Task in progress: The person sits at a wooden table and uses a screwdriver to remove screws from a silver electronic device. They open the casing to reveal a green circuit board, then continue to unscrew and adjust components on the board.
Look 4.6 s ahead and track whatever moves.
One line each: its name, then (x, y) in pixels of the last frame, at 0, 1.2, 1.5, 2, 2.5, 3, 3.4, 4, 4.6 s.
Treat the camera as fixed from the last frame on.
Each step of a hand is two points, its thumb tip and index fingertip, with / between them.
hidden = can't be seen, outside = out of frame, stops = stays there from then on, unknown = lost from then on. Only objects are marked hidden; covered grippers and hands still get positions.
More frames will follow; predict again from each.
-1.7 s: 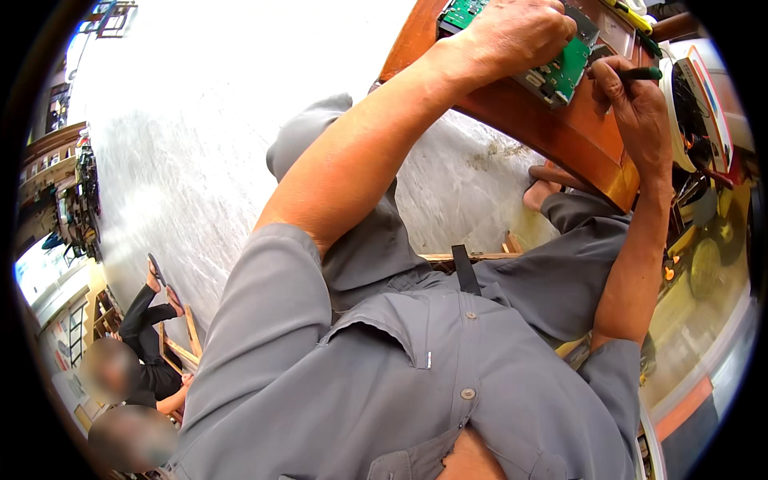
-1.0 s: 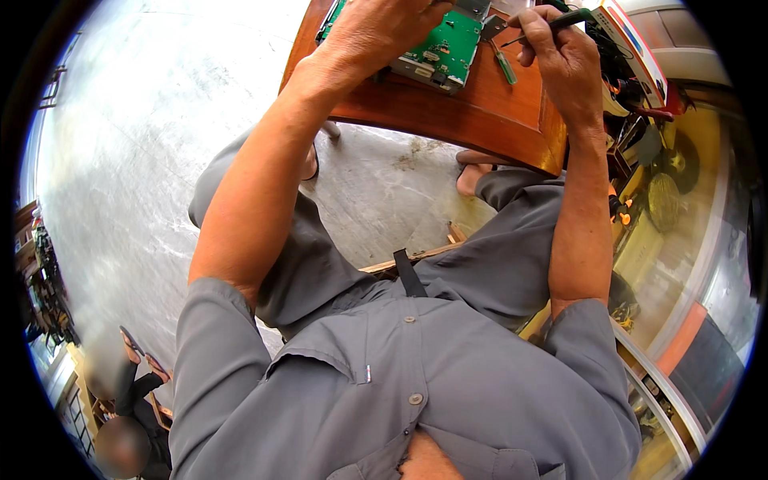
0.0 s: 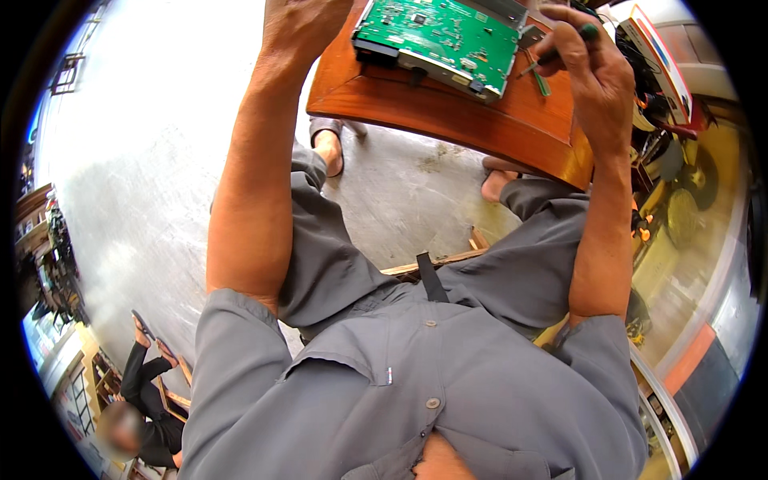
screwdriver with dark green and black handle: (559, 50) (433, 2) (427, 3) (426, 5) (424, 9) (420, 12) (418, 14) hidden hidden
left hand: outside (396, 34)/(382, 42) (396, 25)/(381, 24) (396, 27)/(382, 25) (398, 28)/(384, 26) (397, 29)/(383, 31) (396, 31)/(381, 41) (428, 22)/(418, 24) (420, 24)/(420, 21)
right hand: (568, 21)/(538, 22) outside outside outside outside outside outside outside outside

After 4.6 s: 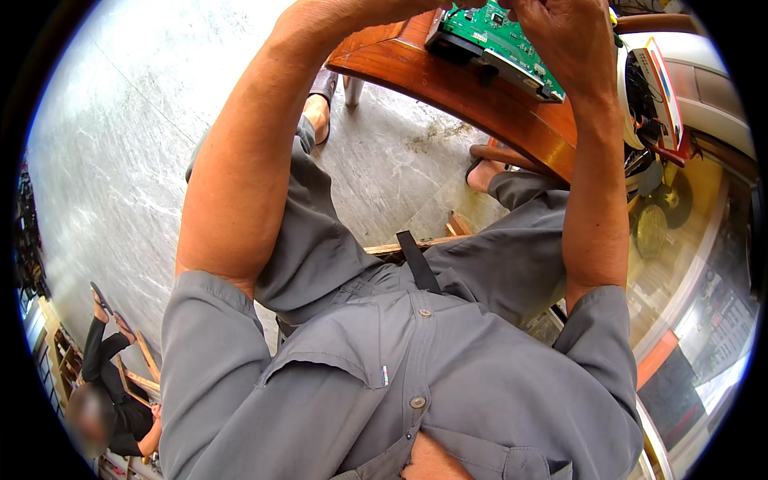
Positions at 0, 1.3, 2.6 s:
left hand: (481, 3)/(477, 1) outside outside

